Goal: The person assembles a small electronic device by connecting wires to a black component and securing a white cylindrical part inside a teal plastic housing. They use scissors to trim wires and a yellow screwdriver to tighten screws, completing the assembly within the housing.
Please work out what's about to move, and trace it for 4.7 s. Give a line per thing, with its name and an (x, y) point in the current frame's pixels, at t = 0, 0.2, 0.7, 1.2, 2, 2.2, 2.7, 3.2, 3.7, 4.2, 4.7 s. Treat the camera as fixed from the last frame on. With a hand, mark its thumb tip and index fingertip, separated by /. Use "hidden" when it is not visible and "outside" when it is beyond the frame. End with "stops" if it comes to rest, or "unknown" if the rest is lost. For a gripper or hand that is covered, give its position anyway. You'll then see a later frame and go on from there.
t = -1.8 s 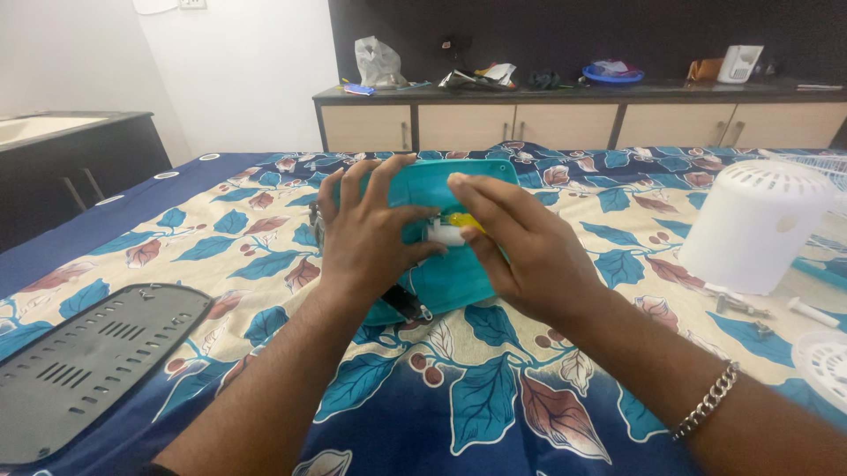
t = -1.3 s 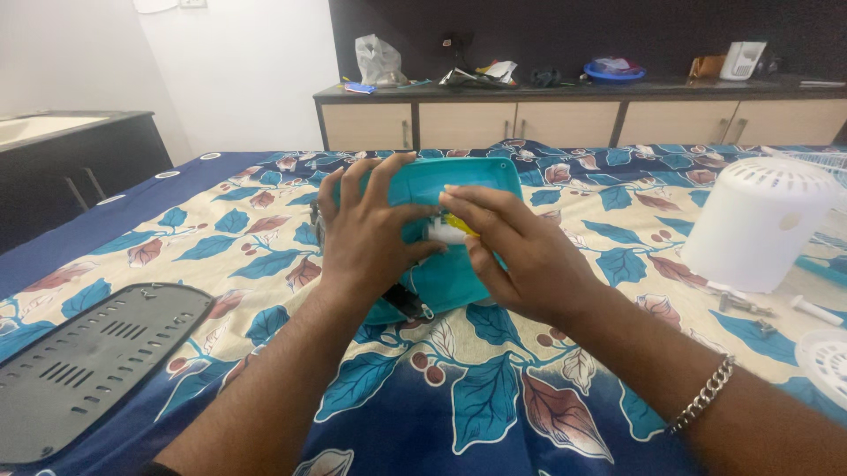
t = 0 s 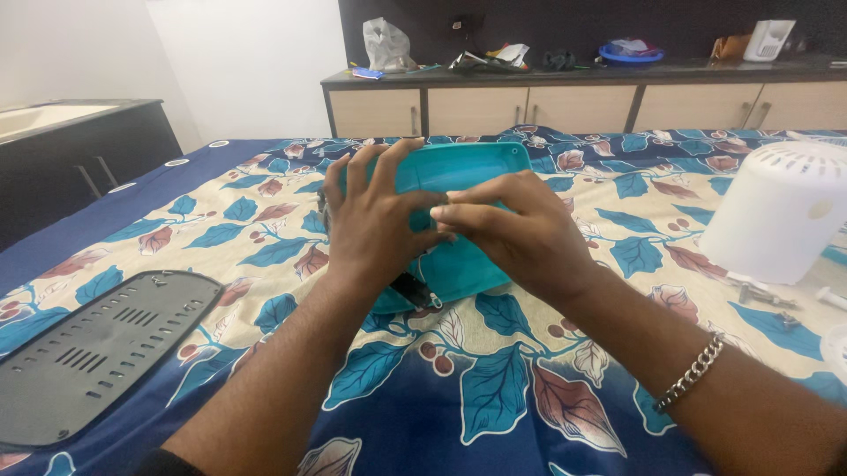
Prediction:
yellow screwdriver: hidden hidden (460, 209) (458, 207) (456, 205) (461, 207) (461, 205) (466, 221) (458, 224) (481, 209) (470, 206)
left hand: (446, 244)/(436, 209) (445, 244)/(436, 206) (443, 239)/(435, 205) (445, 244)/(436, 206) (444, 244)/(434, 207) (445, 248)/(436, 204) (447, 243)/(437, 205) (446, 244)/(436, 206) (445, 239)/(435, 204) (445, 244)/(431, 201) (426, 246)/(426, 207)
right hand: (453, 235)/(443, 218) (454, 234)/(442, 212) (457, 237)/(450, 230) (463, 234)/(442, 217) (451, 235)/(445, 214) (472, 226)/(455, 188) (462, 228)/(457, 191) (465, 235)/(458, 210) (445, 241)/(464, 210) (480, 222)/(478, 202) (480, 215)/(488, 216)

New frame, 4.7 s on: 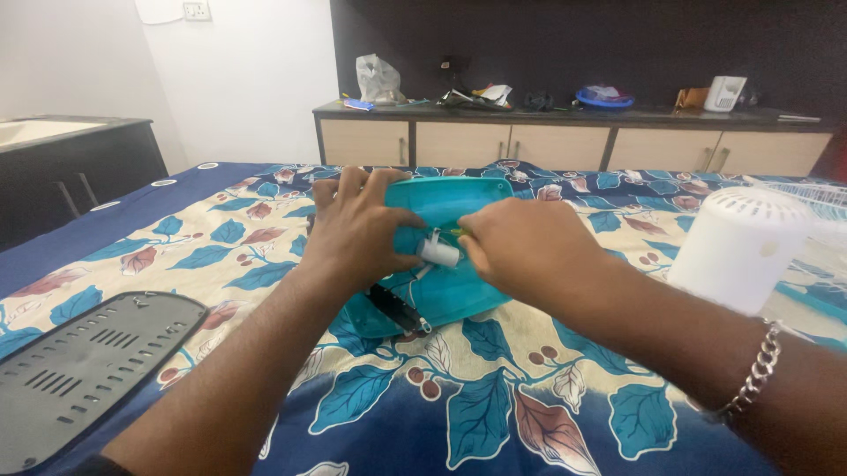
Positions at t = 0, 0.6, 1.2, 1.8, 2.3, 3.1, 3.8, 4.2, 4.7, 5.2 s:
yellow screwdriver: (458, 233) (448, 236) (449, 236) (449, 240) (450, 244) (450, 238) (450, 233) (451, 234) (458, 232) (522, 166)
left hand: (415, 270)/(416, 233) (419, 268)/(415, 232) (431, 261)/(419, 233) (443, 243)/(432, 237) (436, 243)/(429, 241) (442, 247)/(429, 232) (438, 247)/(425, 237) (436, 245)/(425, 238) (442, 255)/(425, 236) (427, 272)/(423, 243)
right hand: (468, 242)/(475, 242) (459, 249)/(474, 240) (460, 233)/(471, 247) (443, 234)/(467, 227) (474, 265)/(453, 252) (460, 248)/(441, 226) (463, 249)/(464, 232) (457, 252)/(462, 230) (466, 247)/(471, 229) (542, 189)/(555, 202)

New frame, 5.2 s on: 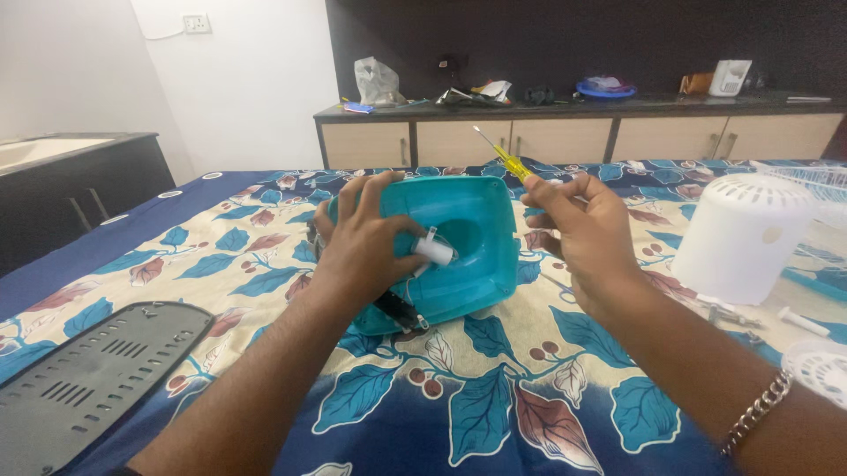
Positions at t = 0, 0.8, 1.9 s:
yellow screwdriver: (511, 163) (471, 243) (446, 227)
left hand: (423, 272)/(418, 243) (342, 219)/(329, 199) (163, 290)/(174, 297)
right hand: (532, 185)/(545, 198) (468, 251)/(460, 255) (421, 219)/(433, 250)

